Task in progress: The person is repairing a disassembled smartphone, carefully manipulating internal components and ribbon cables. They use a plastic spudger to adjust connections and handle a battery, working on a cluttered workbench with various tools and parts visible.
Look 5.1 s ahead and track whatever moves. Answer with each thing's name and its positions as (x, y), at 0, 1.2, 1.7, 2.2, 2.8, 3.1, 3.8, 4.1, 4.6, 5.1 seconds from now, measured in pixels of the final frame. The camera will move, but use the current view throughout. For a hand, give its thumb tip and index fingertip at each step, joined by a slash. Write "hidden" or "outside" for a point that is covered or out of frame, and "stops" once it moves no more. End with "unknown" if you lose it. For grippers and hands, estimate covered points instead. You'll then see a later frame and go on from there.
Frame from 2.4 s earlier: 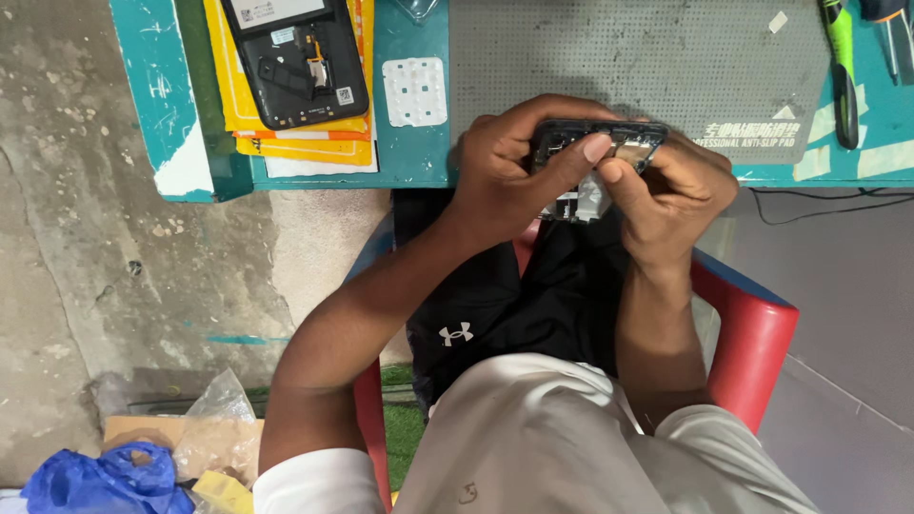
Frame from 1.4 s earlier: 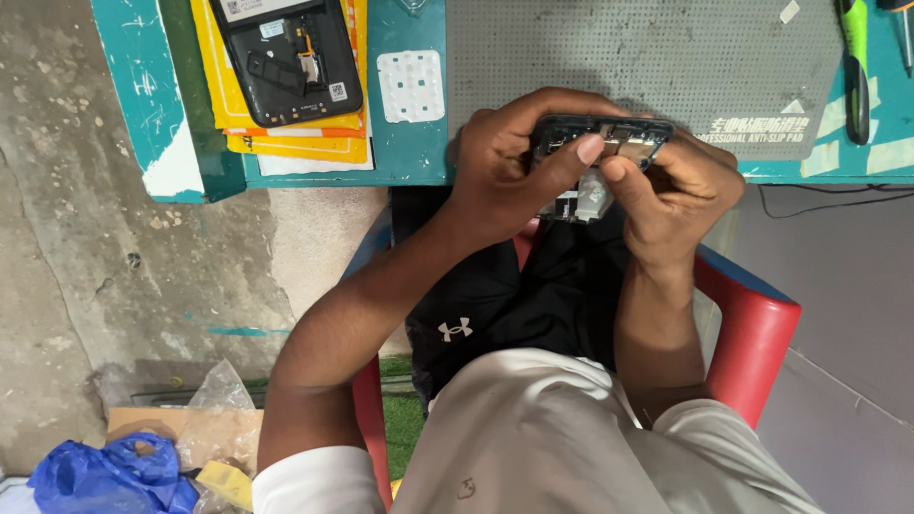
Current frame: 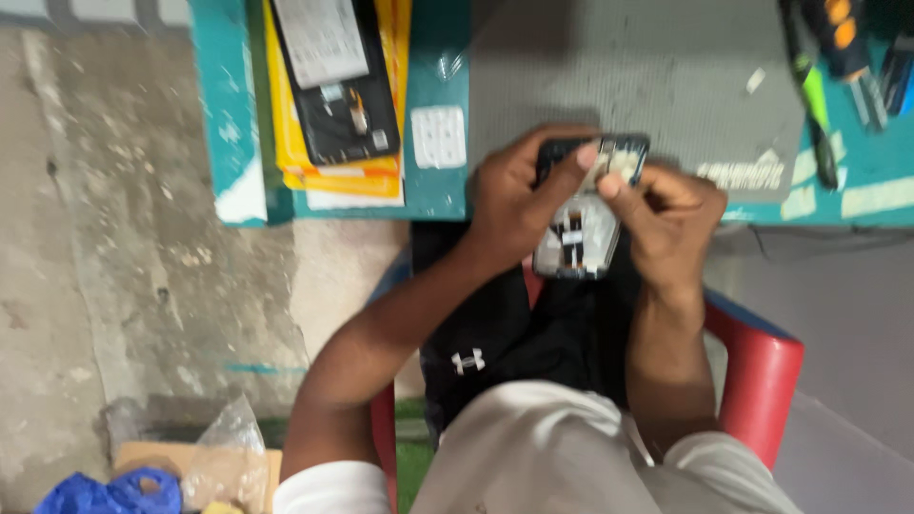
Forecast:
opened smartphone chassis with circuit board and ribbon cable: (586, 207) (576, 225) (576, 224) (577, 219) (574, 219) (597, 219) (610, 209) stops
left hand: (589, 159)/(594, 142) (575, 170)/(576, 168) (578, 170)/(579, 167) (583, 170)/(584, 166) (583, 170)/(586, 162) (570, 176)/(598, 137) (575, 180)/(591, 147) (576, 178)/(588, 146) (575, 175)/(590, 150) (578, 196)/(588, 151)
right hand: (608, 178)/(612, 197) (591, 197)/(593, 192) (592, 196)/(594, 182) (593, 195)/(596, 181) (594, 195)/(597, 183) (616, 184)/(612, 180) (637, 172)/(630, 170) (635, 174)/(629, 170) (629, 176)/(627, 177) (634, 182)/(628, 181)

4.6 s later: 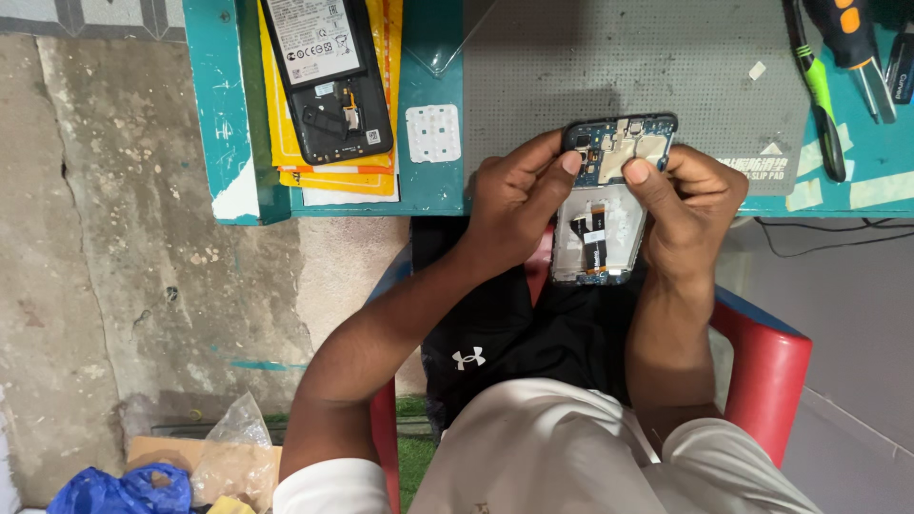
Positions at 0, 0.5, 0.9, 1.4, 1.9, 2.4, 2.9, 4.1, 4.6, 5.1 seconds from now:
opened smartphone chassis with circuit board and ribbon cable: (606, 200) (608, 203) (612, 203) (612, 192) (604, 176) (607, 172) (596, 147) (597, 130) stops
left hand: (576, 163)/(592, 136) (579, 185)/(590, 137) (583, 189)/(597, 125) (584, 170)/(593, 115) (568, 150)/(577, 97) (574, 157)/(577, 98) (569, 137)/(585, 116) (567, 124)/(581, 97) (568, 126)/(582, 102) (562, 123)/(576, 96)
right hand: (633, 163)/(631, 165) (638, 170)/(633, 169) (643, 169)/(635, 170) (645, 163)/(638, 157) (643, 178)/(641, 139) (638, 167)/(644, 130) (657, 148)/(667, 111) (594, 197)/(630, 187) (591, 207)/(618, 213) (595, 233)/(639, 228)

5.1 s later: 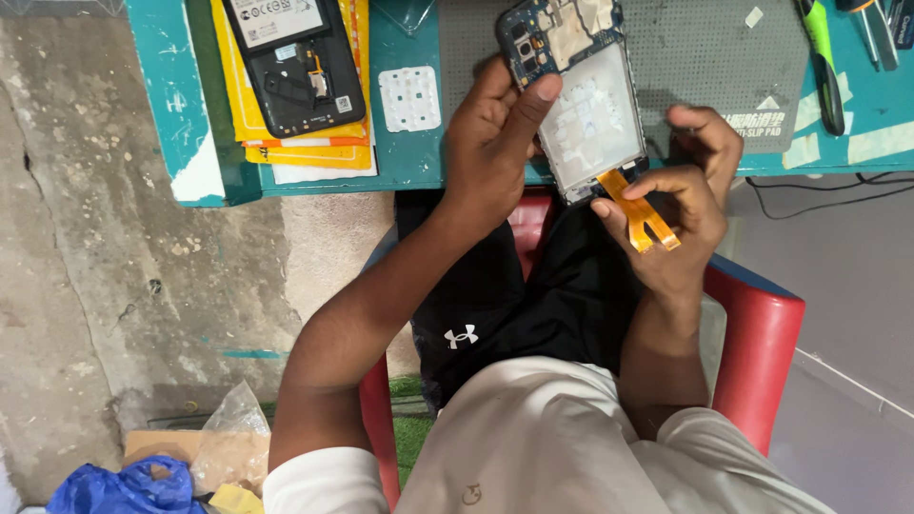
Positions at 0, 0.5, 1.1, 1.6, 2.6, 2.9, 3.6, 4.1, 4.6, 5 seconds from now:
opened smartphone chassis with circuit board and ribbon cable: (580, 90) (583, 98) (583, 108) (585, 107) (576, 103) (574, 102) (590, 104) (606, 99) (613, 90) (604, 83)
left hand: (543, 85)/(558, 56) (535, 82)/(542, 70) (539, 84)/(548, 63) (543, 68)/(558, 51) (530, 106)/(556, 18) (522, 99)/(554, 20) (548, 120)/(565, 12) (558, 159)/(604, 59) (558, 154)/(594, 77) (570, 145)/(589, 71)
right hand: (587, 204)/(632, 196) (598, 196)/(632, 195) (607, 201)/(629, 201) (632, 212)/(643, 206) (633, 186)/(670, 196) (630, 177)/(662, 202) (636, 152)/(680, 145) (623, 121)/(656, 108) (632, 104)/(670, 87) (613, 105)/(649, 95)

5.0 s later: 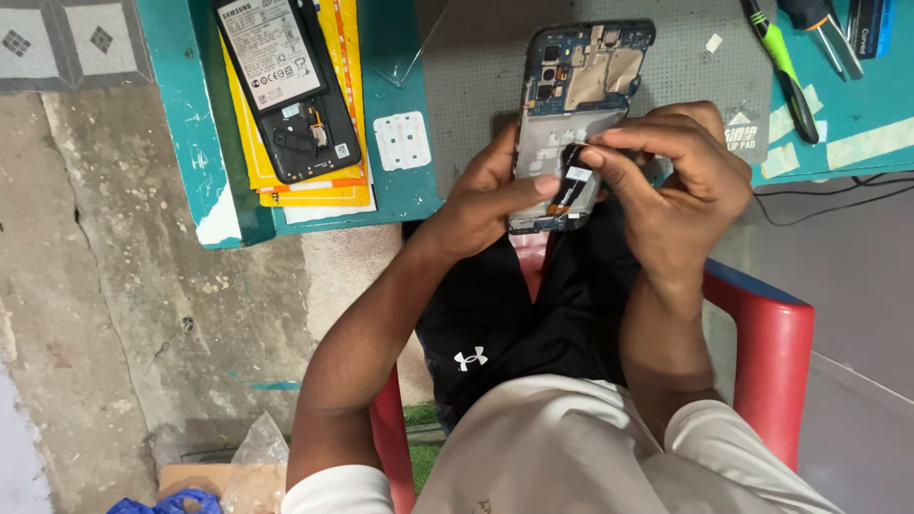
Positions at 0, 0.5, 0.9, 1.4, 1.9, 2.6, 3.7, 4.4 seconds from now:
opened smartphone chassis with circuit board and ribbon cable: (576, 126) (560, 138) (552, 155) (545, 150) (545, 154) (540, 147) stops
left hand: (548, 182)/(563, 115) (562, 172)/(559, 122) (554, 184)/(553, 135) (549, 177)/(544, 118) (550, 183)/(549, 128) (540, 173)/(544, 114) stops
right hand: (580, 146)/(610, 136) (581, 158)/(606, 132) (580, 179)/(601, 144) (570, 171)/(593, 136) (574, 175)/(592, 136) (588, 175)/(600, 141) (586, 173)/(589, 133) (588, 173)/(588, 135)

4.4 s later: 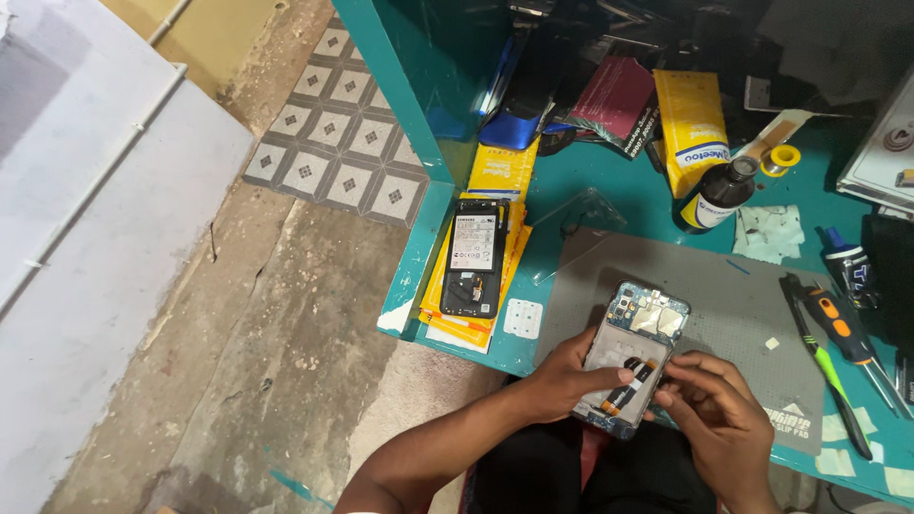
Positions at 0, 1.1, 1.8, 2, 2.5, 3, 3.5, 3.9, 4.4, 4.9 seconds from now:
left hand: (625, 374)/(639, 339) (626, 375)/(637, 339) (625, 375)/(637, 343) (627, 376)/(639, 343) (625, 375)/(636, 344) (629, 380)/(631, 349) (635, 389)/(638, 363) (637, 392)/(640, 365) (632, 385)/(636, 357) (639, 401)/(639, 362)
right hand: (663, 398)/(669, 369) (662, 399)/(667, 371) (662, 400)/(666, 369) (661, 401)/(667, 371) (661, 397)/(665, 369) (658, 396)/(671, 367) (654, 396)/(664, 370) (649, 399)/(664, 388) (661, 412)/(673, 408) (665, 414)/(674, 402)

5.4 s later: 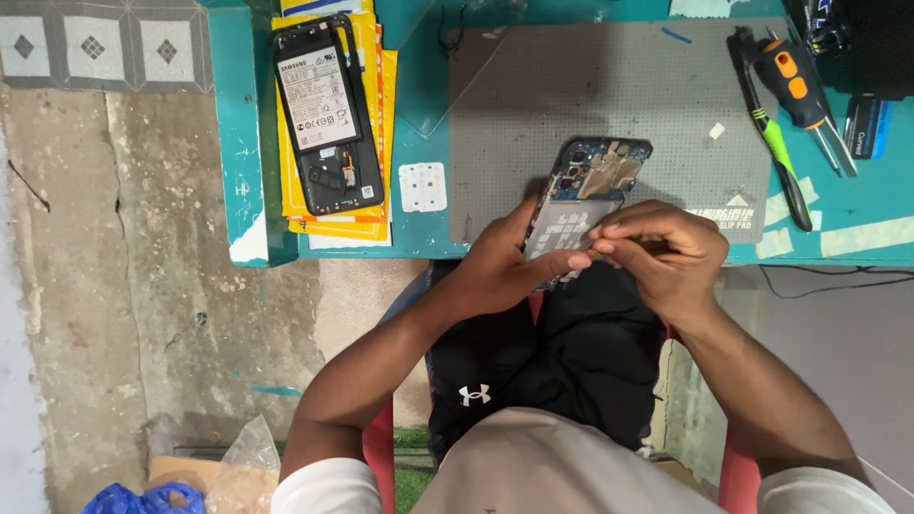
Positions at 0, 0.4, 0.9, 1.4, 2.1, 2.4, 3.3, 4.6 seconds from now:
left hand: (583, 262)/(581, 211) (580, 251)/(581, 204) (578, 244)/(573, 188) (579, 248)/(577, 201) (580, 251)/(577, 198) (584, 254)/(579, 195) (584, 262)/(577, 198) (581, 264)/(578, 195)
right hand: (605, 239)/(612, 228) (596, 245)/(605, 233) (596, 243)/(598, 224) (601, 241)/(595, 236) (601, 238)/(596, 230) (603, 236)/(599, 227) (605, 236)/(604, 224) (604, 239)/(604, 235)

